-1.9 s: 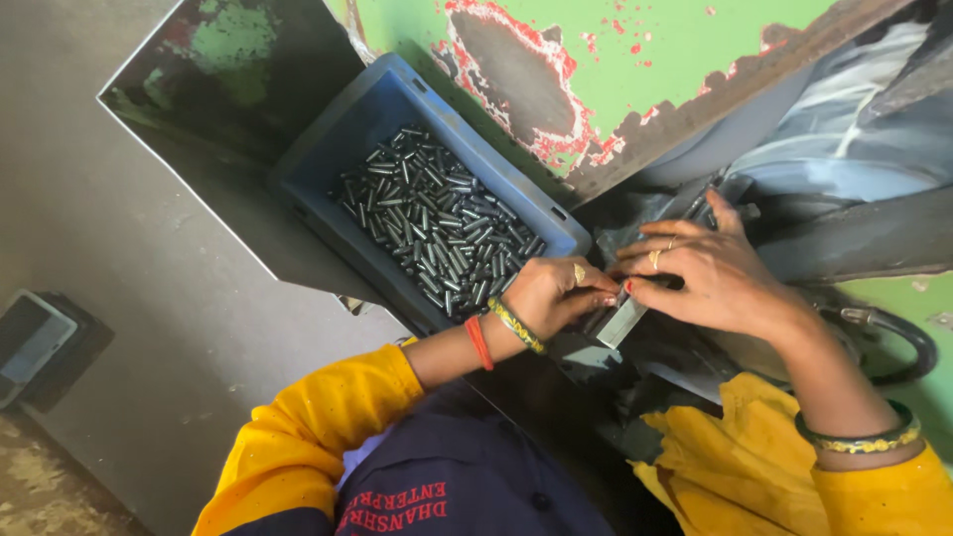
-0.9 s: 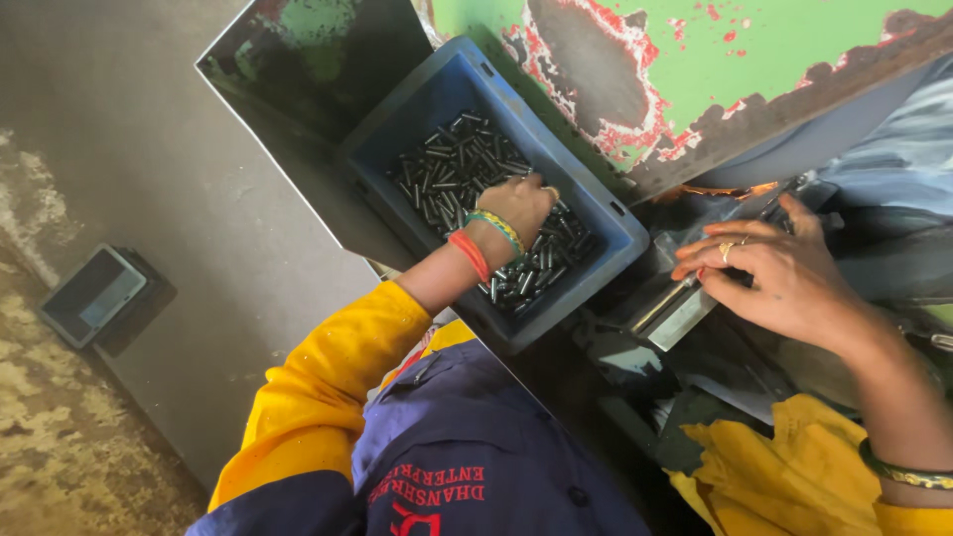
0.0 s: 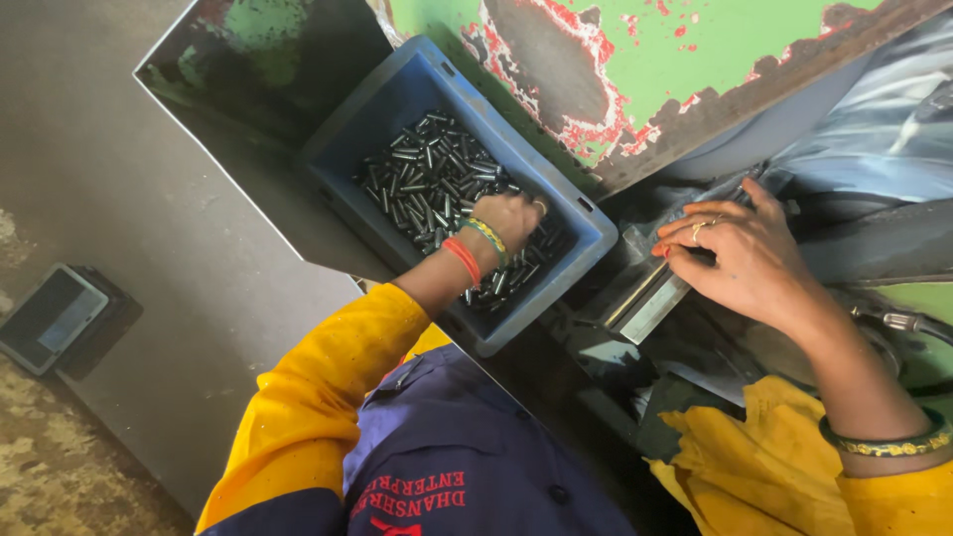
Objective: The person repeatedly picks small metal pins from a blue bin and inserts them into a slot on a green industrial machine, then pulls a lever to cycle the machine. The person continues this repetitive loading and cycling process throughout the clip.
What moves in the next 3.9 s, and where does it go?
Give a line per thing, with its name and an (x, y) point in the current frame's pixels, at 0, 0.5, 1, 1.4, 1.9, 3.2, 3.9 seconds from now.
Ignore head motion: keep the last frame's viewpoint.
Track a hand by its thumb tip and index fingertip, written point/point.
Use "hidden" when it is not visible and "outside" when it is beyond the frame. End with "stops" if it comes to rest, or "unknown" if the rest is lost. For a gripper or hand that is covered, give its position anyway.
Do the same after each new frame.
left hand: (522, 223)/(535, 207) (586, 261)/(579, 243) (645, 272)/(655, 263) (540, 205)/(542, 194) (518, 226)/(525, 213) (523, 234)/(527, 229) (637, 283)/(635, 268)

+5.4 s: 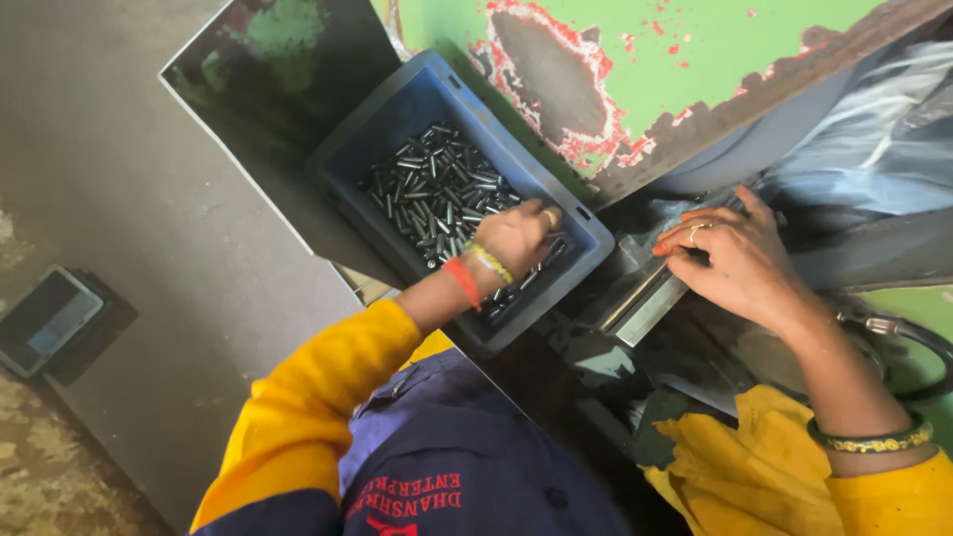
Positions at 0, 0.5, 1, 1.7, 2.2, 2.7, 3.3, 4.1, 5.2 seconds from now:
left hand: (547, 245)/(560, 228) (644, 274)/(653, 264) (523, 251)/(531, 244) (616, 281)/(626, 263) (644, 263)/(658, 250) (501, 282)/(509, 271) (576, 264)/(575, 255) (532, 254)/(543, 235) (638, 272)/(638, 261)

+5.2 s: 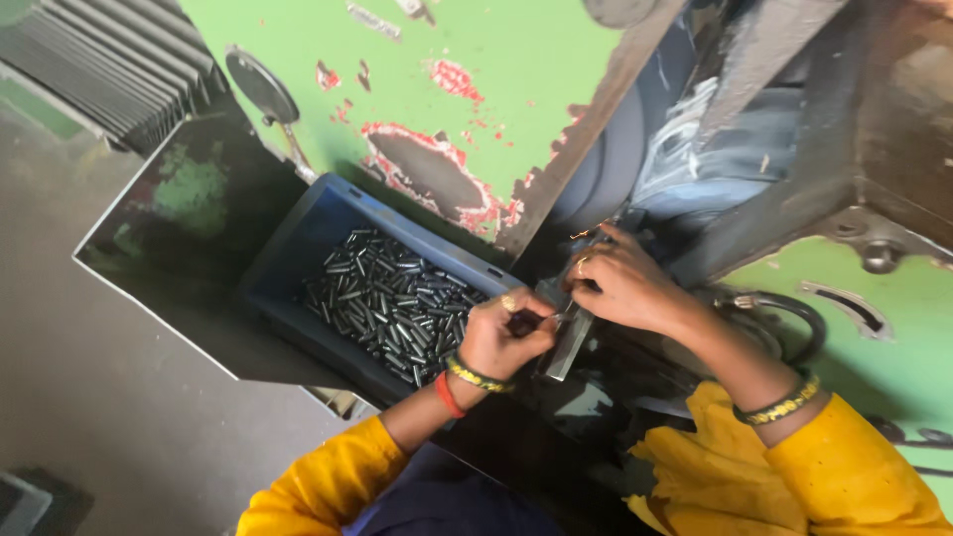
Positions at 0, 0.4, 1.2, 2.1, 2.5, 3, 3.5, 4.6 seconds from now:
left hand: (549, 325)/(545, 316) (548, 317)/(563, 303) (441, 341)/(442, 337) (491, 304)/(494, 288) (439, 324)/(441, 323) (465, 314)/(469, 307) (545, 322)/(548, 306) (436, 314)/(438, 307)
right hand: (579, 292)/(575, 288) (573, 308)/(566, 291) (580, 308)/(574, 299) (571, 321)/(567, 306) (577, 311)/(573, 301) (582, 303)/(574, 297) stops

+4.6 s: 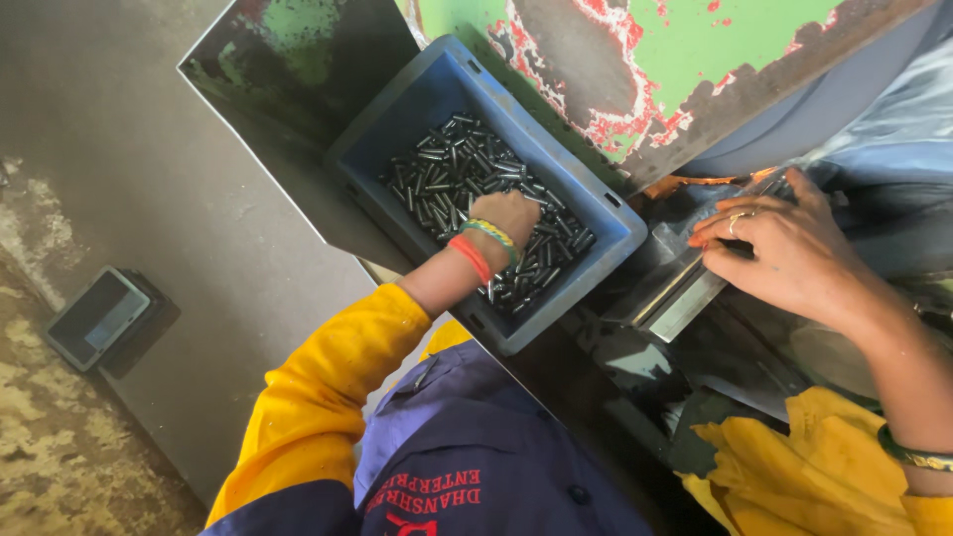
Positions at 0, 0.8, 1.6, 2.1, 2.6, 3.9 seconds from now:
left hand: (525, 225)/(528, 218) (654, 256)/(670, 239) (606, 256)/(608, 246) (678, 252)/(684, 231) (508, 245)/(511, 239) (672, 275)/(676, 260)
right hand: (710, 257)/(701, 244) (691, 274)/(692, 249) (713, 258)/(705, 247) (694, 268)/(697, 246) (703, 270)/(699, 250) (716, 252)/(711, 240)

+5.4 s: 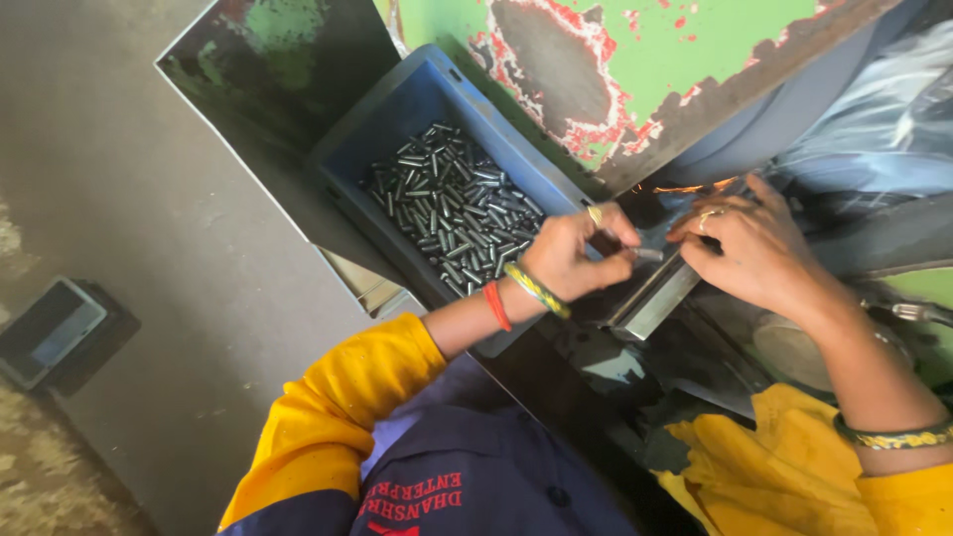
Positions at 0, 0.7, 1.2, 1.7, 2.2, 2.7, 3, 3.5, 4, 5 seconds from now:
left hand: (631, 260)/(632, 242) (547, 223)/(553, 215) (532, 238)/(533, 232) (646, 291)/(646, 275) (583, 232)/(597, 214) (483, 244)/(482, 240) (536, 241)/(537, 216) (669, 281)/(665, 262) (529, 186)/(531, 170) (562, 258)/(570, 241)
right hand: (687, 249)/(679, 240) (676, 260)/(666, 250) (683, 253)/(670, 248) (688, 244)/(675, 243) (667, 260)/(658, 249) (673, 253)/(664, 248) (691, 243)/(681, 242) (695, 247)/(685, 239) (676, 263)/(666, 257) (688, 253)/(677, 250)

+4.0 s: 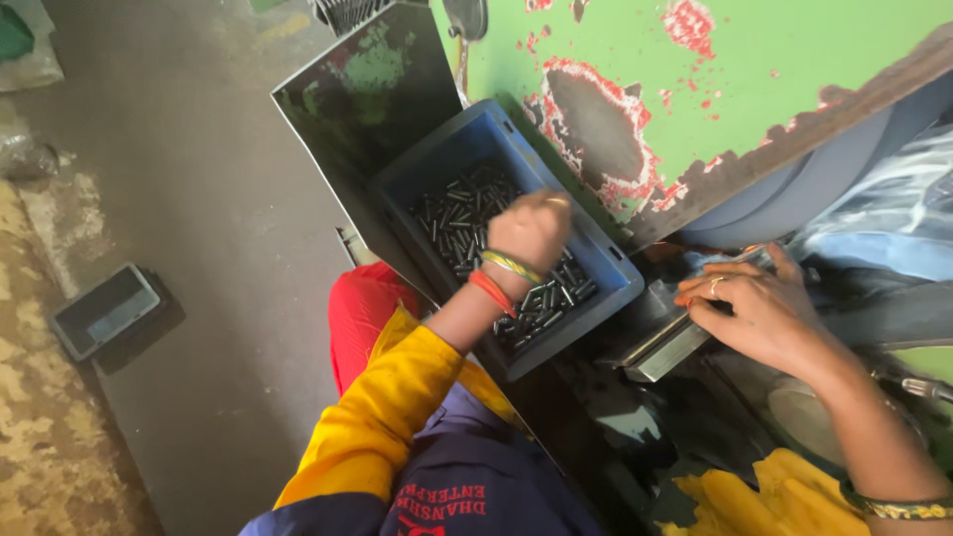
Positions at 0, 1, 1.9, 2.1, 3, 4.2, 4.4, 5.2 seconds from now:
small metal pin: hidden hidden (652, 299) (675, 321) hidden hidden hidden hidden
left hand: (564, 224)/(567, 210) (587, 293)/(596, 278) (651, 319)/(686, 285) (661, 324)/(676, 298) (549, 251)/(559, 236) (666, 297)/(687, 285) (569, 255)/(577, 249) (563, 266)/(573, 254)

